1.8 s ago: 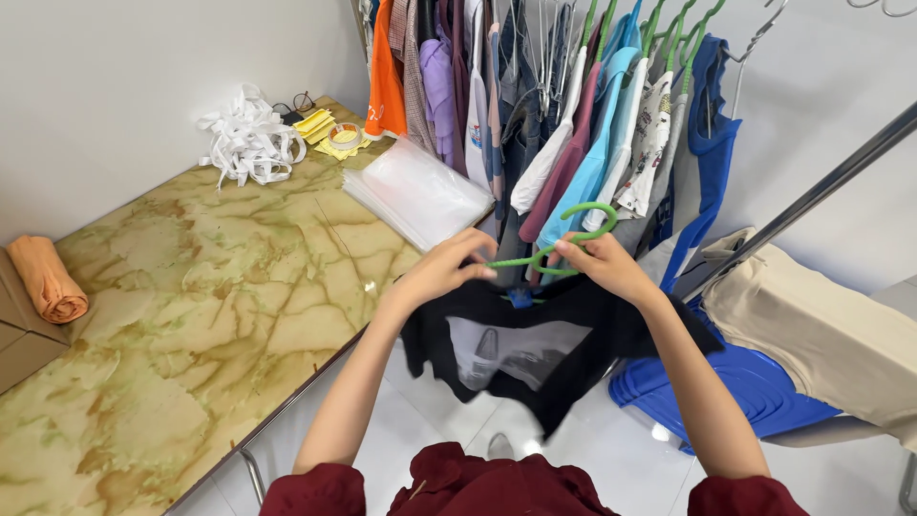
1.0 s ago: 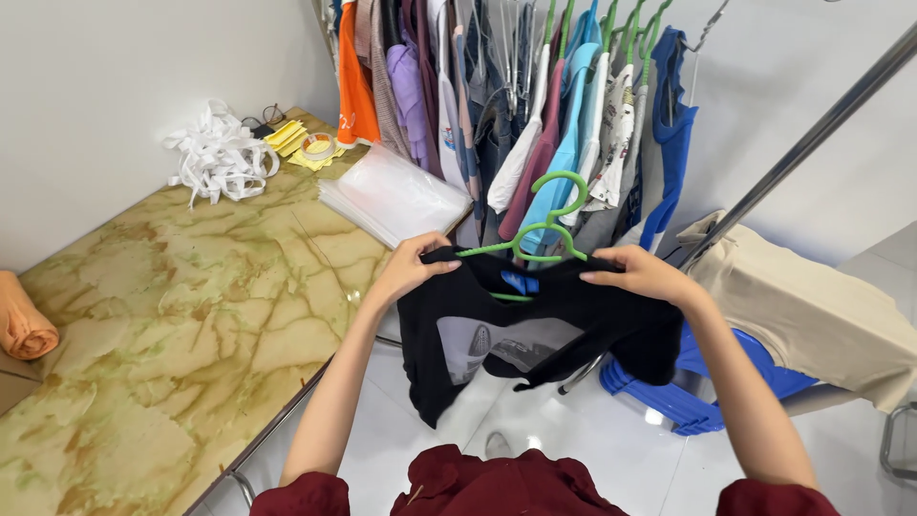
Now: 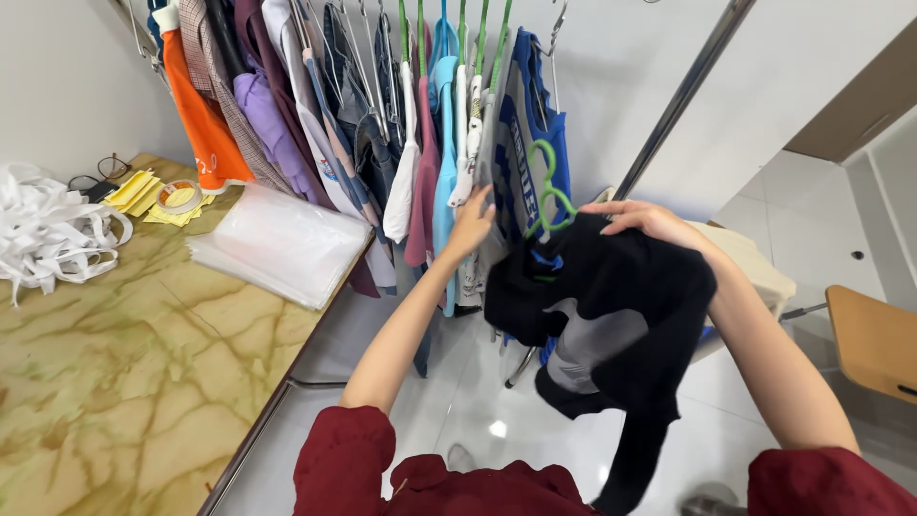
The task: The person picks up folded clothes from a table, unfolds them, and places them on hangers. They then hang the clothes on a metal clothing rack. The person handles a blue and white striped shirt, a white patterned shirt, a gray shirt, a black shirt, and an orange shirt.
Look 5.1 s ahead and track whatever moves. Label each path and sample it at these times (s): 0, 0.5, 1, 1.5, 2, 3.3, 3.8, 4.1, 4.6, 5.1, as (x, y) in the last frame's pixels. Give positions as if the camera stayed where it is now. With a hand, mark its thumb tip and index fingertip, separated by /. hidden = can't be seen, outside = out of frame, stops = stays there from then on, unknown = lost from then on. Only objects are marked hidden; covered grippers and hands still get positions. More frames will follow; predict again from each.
black shirt: (609, 315) (547, 230) (518, 193) (523, 204) (527, 184) (504, 146) stops
green plastic hanger: (552, 201) (550, 60) (532, 46) (528, 38) stops
left hand: (492, 207)/(491, 184) (502, 178)/(503, 169) (494, 165)/(496, 159) (468, 167)/(446, 147) (441, 185)/(430, 176) (399, 279)/(407, 283) (366, 203)/(375, 196) (391, 160)/(396, 148) (326, 152)/(319, 138) (328, 148)/(334, 138)
right hand: (608, 227)/(582, 203) (562, 112)/(561, 86) (511, 132)/(520, 93) (511, 154)/(511, 118) (531, 185)/(545, 124) (412, 273)/(418, 250) (377, 173)/(387, 141) (392, 159)/(400, 121) (388, 106)/(404, 102) (300, 100)/(317, 88)

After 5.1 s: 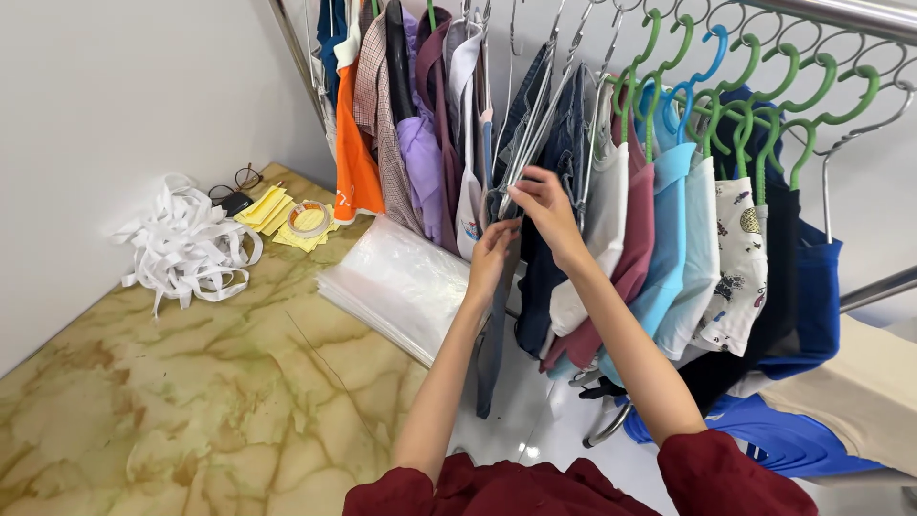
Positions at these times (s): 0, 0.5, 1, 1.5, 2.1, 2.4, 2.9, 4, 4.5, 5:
silver metal hanger: (536, 136) (522, 142) (520, 135) (550, 131) (601, 260) (534, 365) (332, 434) (129, 431) (143, 458) (248, 450)
light orange printed shirt: outside outside outside outside outside outside outside outside outside (172, 467)
left hand: (509, 229)/(519, 219) (501, 230)/(508, 212) (503, 230)/(509, 210) (532, 231)/(532, 215) (545, 372)/(557, 359) (449, 503)/(463, 493) outside (11, 505)/(6, 490) (62, 502)/(38, 500) outside/(191, 507)
right hand: (510, 188)/(524, 168) (507, 203)/(510, 227) (570, 195)/(560, 222) (573, 234)/(548, 229) (572, 420)/(558, 407) (592, 418)/(554, 408) (378, 457)/(359, 466) (136, 421)/(127, 439) (148, 434)/(142, 454) (222, 447)/(241, 457)

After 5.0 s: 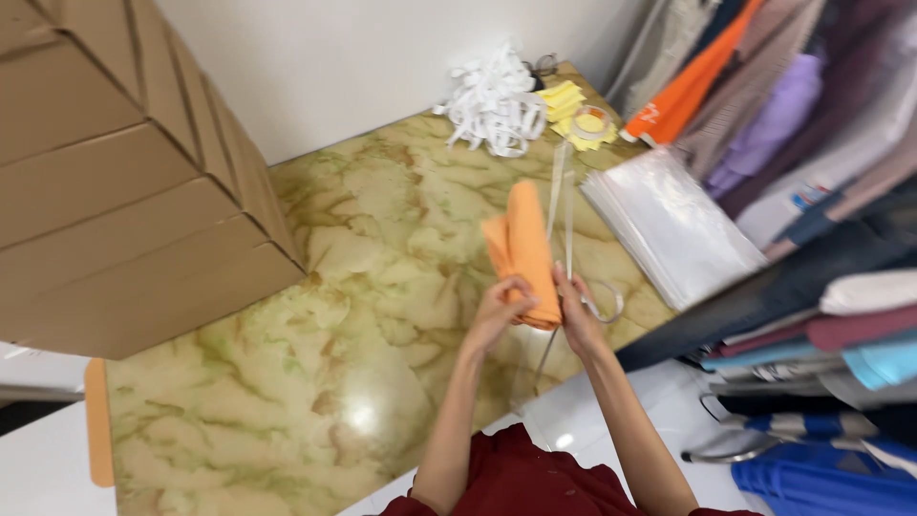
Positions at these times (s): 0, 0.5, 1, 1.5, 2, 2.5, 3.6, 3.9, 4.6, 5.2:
silver metal hanger: (562, 280) (688, 483) outside outside (898, 497) (806, 445) (833, 437) (845, 428) (847, 433) (747, 356)
light orange printed shirt: (527, 258) (782, 388) (860, 497) outside (828, 496) (703, 413) (745, 408) (753, 407) (788, 413) (698, 390)
left hand: (540, 301)/(534, 294) (791, 415)/(711, 360) (813, 438)/(799, 419) (724, 411)/(675, 379) (824, 492)/(789, 470) (705, 397)/(680, 360) (756, 441)/(719, 361) (774, 377)/(732, 345) (757, 356)/(746, 328) (669, 355)/(654, 337)
right hand: (559, 265)/(558, 281) (812, 394)/(778, 381) outside/(867, 477) outside/(906, 505) (867, 474)/(830, 455) (760, 422)/(752, 465) (781, 443)/(774, 402) (788, 465)/(826, 412) (858, 400)/(858, 406) (752, 368)/(733, 362)

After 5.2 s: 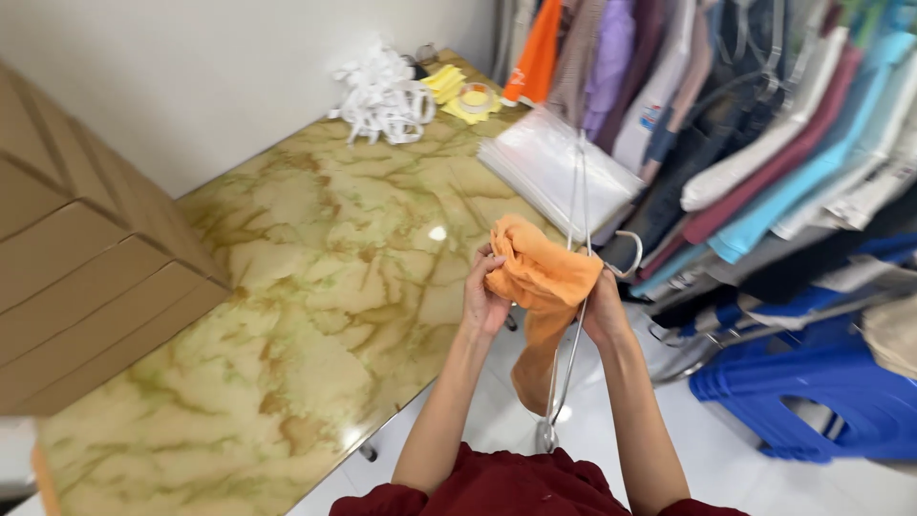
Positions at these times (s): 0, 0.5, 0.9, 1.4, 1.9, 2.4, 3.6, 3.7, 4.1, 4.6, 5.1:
silver metal hanger: (580, 251) (526, 233) (577, 226) (660, 229) (712, 246) (662, 247) (579, 229) (596, 223) (649, 236) (668, 234) (668, 228)
light orange printed shirt: (540, 284) (494, 283) (539, 278) (620, 270) (618, 286) (588, 293) (541, 290) (550, 286) (600, 276) (606, 283) (610, 285)
left hand: (502, 259)/(494, 250) (465, 257)/(453, 245) (548, 260)/(515, 241) (634, 264)/(609, 243) (579, 226)/(582, 226) (532, 191)/(540, 204) (440, 235)/(457, 239) (451, 231)/(465, 236) (508, 224)/(518, 232) (515, 215)/(523, 225) (505, 218)/(516, 218)
right hand: (584, 259)/(573, 259) (531, 249)/(544, 243) (556, 240)/(584, 251) (621, 250)/(663, 267) (700, 270)/(711, 277) (680, 237)/(668, 262) (600, 211)/(601, 209) (619, 204)/(622, 200) (693, 214)/(691, 212) (723, 211)/(721, 208) (717, 212)/(707, 208)

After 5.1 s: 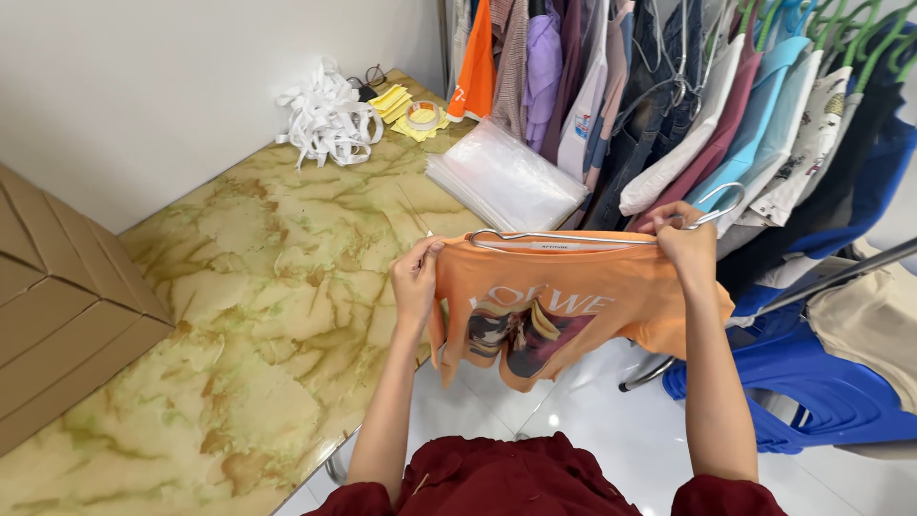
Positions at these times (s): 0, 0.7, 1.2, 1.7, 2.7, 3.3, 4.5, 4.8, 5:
silver metal hanger: (609, 239) (587, 246) (572, 242) (556, 229) (610, 232) (735, 249) (749, 135) (737, 102) (725, 91)
light orange printed shirt: (552, 301) (572, 301) (563, 311) (546, 302) (572, 309) (785, 356) (764, 232) (763, 203) (756, 186)
left hand: (437, 241)/(449, 240) (478, 276)/(482, 266) (506, 253)/(501, 251) (491, 240)/(490, 242) (543, 236)/(533, 243) (664, 214)/(664, 214) (709, 133)/(721, 122) (670, 123)/(675, 111) (654, 133)/(655, 123)
right hand: (654, 221)/(644, 217) (591, 208)/(580, 210) (585, 235)/(581, 219) (605, 252)/(594, 219) (672, 275)/(664, 268) (806, 287)/(798, 295) (768, 152)/(742, 164) (784, 129)/(759, 130) (771, 112)/(751, 119)

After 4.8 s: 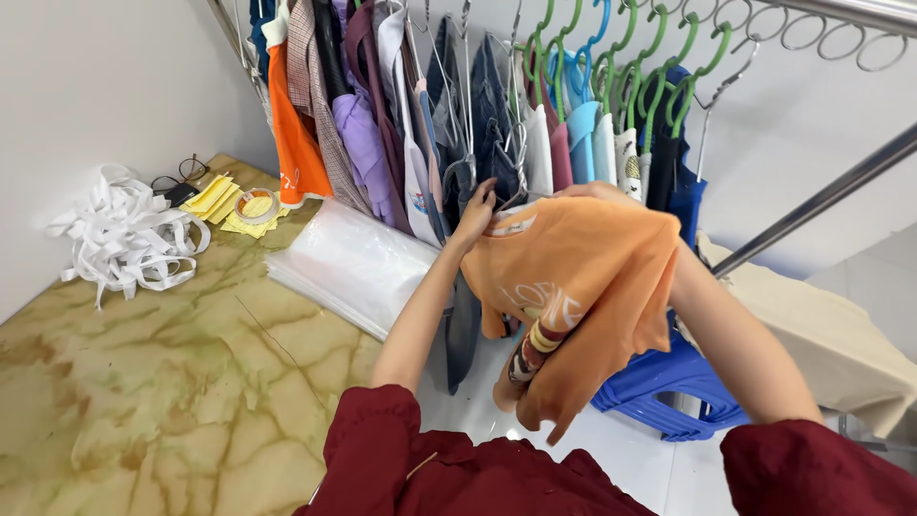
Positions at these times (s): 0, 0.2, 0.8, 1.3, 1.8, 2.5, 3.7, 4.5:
silver metal hanger: (521, 193) (506, 181) (528, 185) (505, 146) (476, 92) (466, 21) (477, 30) (484, 52)
light orange printed shirt: (570, 294) (560, 277) (586, 275) (539, 278) (494, 243) (476, 213) (471, 191) (492, 167)
left hand: (493, 190)/(496, 176) (483, 200)/(483, 188) (486, 177)/(503, 187) (482, 163)/(479, 170) (492, 122)/(498, 130) (480, 71)/(483, 58) (487, 150)/(473, 104) (499, 255)/(489, 240)
right hand: (567, 217)/(550, 216) (552, 202)/(541, 205) (566, 190)/(557, 193) (528, 184)/(523, 174) (489, 146)/(483, 131) (510, 119)/(506, 107) (532, 174)/(533, 153) (578, 237)/(593, 187)

